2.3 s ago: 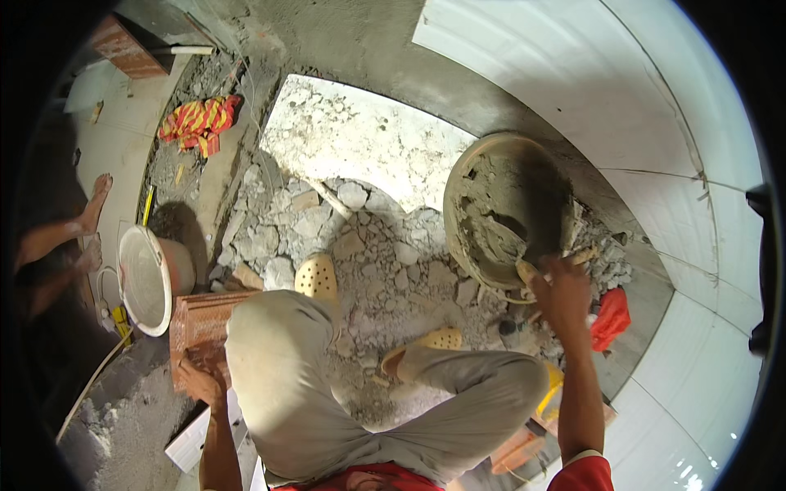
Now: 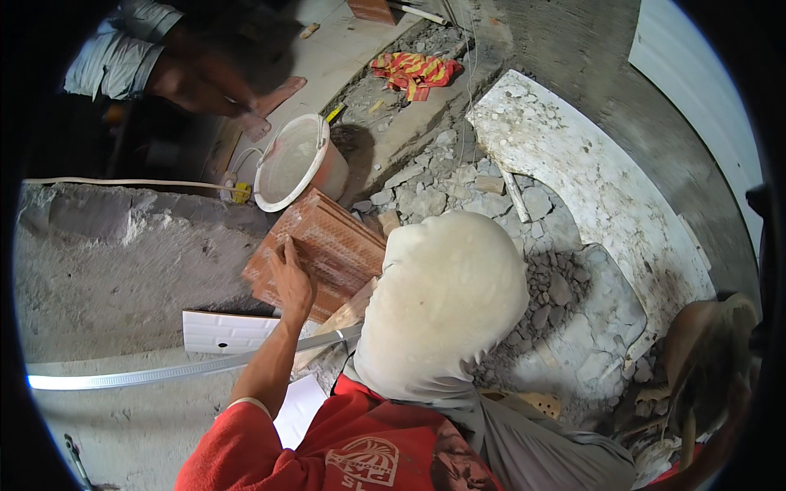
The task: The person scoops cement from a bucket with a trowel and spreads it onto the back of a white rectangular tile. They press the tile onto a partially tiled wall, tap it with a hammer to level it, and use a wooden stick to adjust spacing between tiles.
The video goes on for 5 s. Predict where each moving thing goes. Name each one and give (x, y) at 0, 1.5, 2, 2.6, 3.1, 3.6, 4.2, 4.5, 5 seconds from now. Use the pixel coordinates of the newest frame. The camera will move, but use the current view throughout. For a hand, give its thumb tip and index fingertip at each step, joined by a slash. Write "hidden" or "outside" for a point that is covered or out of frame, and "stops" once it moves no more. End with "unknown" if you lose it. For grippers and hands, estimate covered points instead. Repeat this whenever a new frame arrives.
trowel with wooden handle: (690, 411) (689, 409) (710, 416) (740, 346) hidden (730, 370) (693, 385) stops
white tile with terracotta back: (317, 254) (593, 213) (583, 229) (584, 232) (614, 238) stops
left hand: (304, 262)/(289, 238) (568, 166)/(563, 171) (557, 193)/(552, 197) (543, 195)/(544, 200) (647, 252)/(651, 251) (700, 324)/(707, 319) (700, 342)/(706, 334) (690, 353)/(697, 344) (687, 348)/(693, 338)

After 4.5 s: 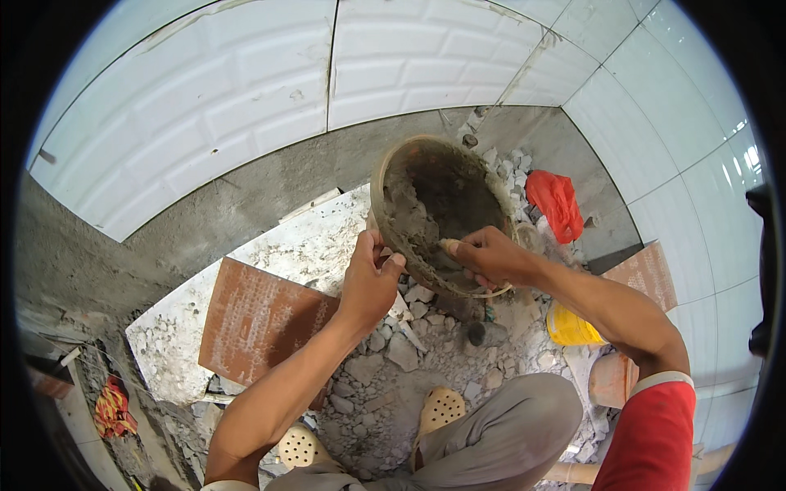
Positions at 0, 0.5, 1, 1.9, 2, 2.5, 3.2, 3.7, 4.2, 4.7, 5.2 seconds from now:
trowel with wooden handle: (436, 243) (434, 246) (459, 226) (304, 331) (305, 333) (301, 329) (305, 332) (328, 337) (336, 349) (384, 372) (348, 337)
left hand: (401, 255)/(396, 240) (395, 257)/(389, 243) (318, 320)/(319, 309) (283, 392)/(280, 388) (284, 392)/(281, 389) (279, 388)/(276, 386) (268, 385)/(285, 374) (255, 388)/(279, 370) (248, 386)/(270, 369) (251, 385)/(272, 367) unknown
right hand: (450, 246)/(462, 271) (458, 255)/(455, 276) (506, 243)/(499, 260) (350, 362)/(337, 335) (352, 363)/(340, 335) (346, 363)/(329, 334) (349, 364)/(334, 333) (376, 372)/(365, 345) (372, 371)/(364, 347) (416, 383)/(408, 367) (387, 370)/(385, 369)

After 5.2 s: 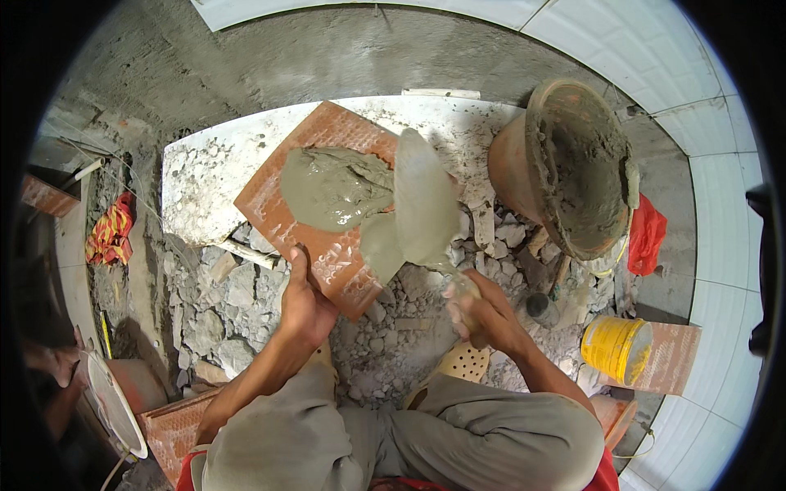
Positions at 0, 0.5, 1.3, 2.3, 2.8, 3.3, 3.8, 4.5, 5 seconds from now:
trowel with wooden handle: (435, 239) (518, 296) (610, 188) (584, 211) (611, 202) (384, 206) (391, 200) (380, 203) (362, 186)
right hand: (463, 296)/(452, 293) (530, 346)/(536, 328) (612, 212)/(617, 211) (606, 224)/(603, 244) (649, 248)/(633, 231) (414, 243)/(413, 209) (421, 223)/(429, 210) (403, 185)/(416, 218) (391, 207)/(411, 196)

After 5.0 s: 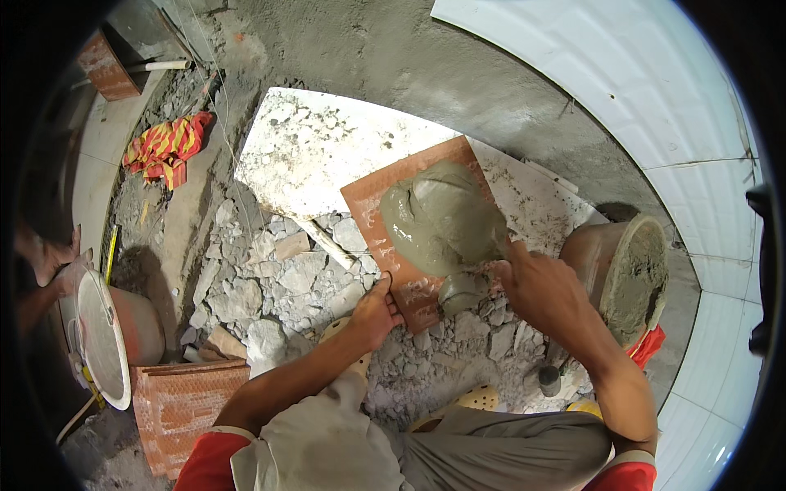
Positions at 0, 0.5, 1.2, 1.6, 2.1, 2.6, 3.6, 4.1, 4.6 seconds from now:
trowel with wooden handle: (481, 238) (467, 202) (463, 235) (488, 286) (485, 306) (508, 301) (523, 301) (496, 290) (516, 228)
right hand: (503, 269)/(517, 265) (495, 210)/(499, 203) (485, 236)/(501, 239) (509, 298)/(518, 293) (506, 316)/(520, 316) (526, 312)/(536, 315) (531, 321)/(537, 321) (512, 299)/(506, 320) (527, 254)/(541, 251)

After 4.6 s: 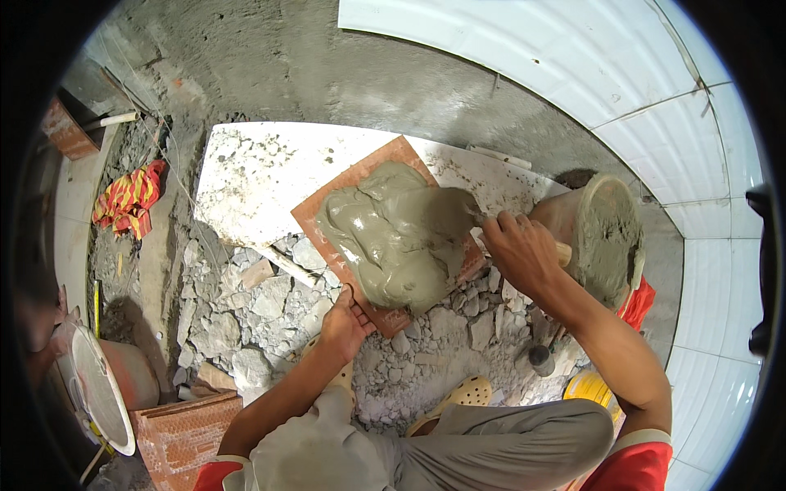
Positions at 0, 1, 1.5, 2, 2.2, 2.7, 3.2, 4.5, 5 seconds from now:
trowel with wooden handle: (469, 216) (434, 240) (432, 241) (427, 236) (411, 231) (461, 265) (470, 298) (629, 290) (612, 304)
right hand: (485, 240)/(499, 233) (440, 247)/(451, 260) (447, 244)/(458, 268) (451, 247)/(457, 242) (435, 241)/(440, 234) (478, 269)/(490, 272) (491, 307)/(503, 306) (645, 330)/(648, 329) (626, 327)/(627, 308)

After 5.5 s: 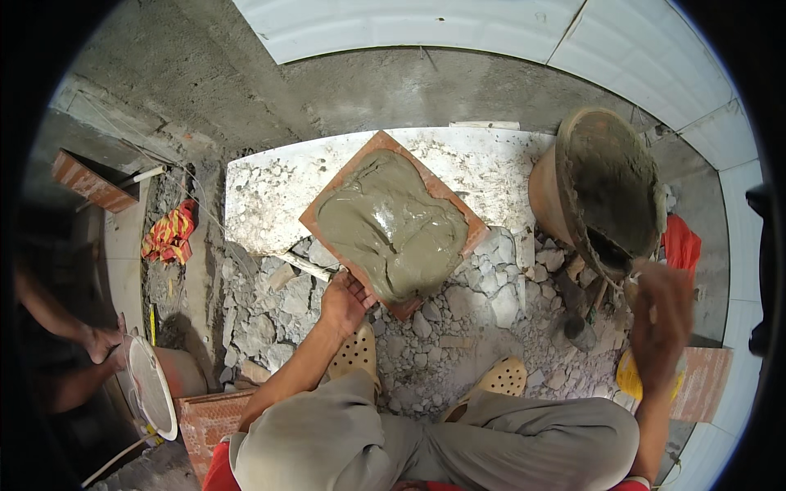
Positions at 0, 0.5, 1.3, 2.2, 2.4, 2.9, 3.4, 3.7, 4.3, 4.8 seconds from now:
white tile with terracotta back: (392, 225) (391, 226) (391, 226) (310, 284) (130, 302) (126, 177) (148, 163) (150, 154) (137, 115) (174, 95)
left hand: (345, 268)/(363, 267) (342, 267)/(356, 264) (340, 264)/(355, 259) (144, 406)/(121, 299) (65, 380)/(71, 270) (118, 141)/(170, 89) (141, 125)/(167, 77) (141, 119)/(164, 82) (107, 117)/(146, 93) (131, 105)/(178, 104)
right hand: (645, 286)/(643, 270) (646, 287)/(652, 282) (479, 240)/(471, 243) (586, 211)/(531, 162) (726, 153)/(635, 41) outside (226, 34)/(225, 57) (257, 66)/(273, 90) (256, 80)/(273, 75) (274, 80)/(285, 80)

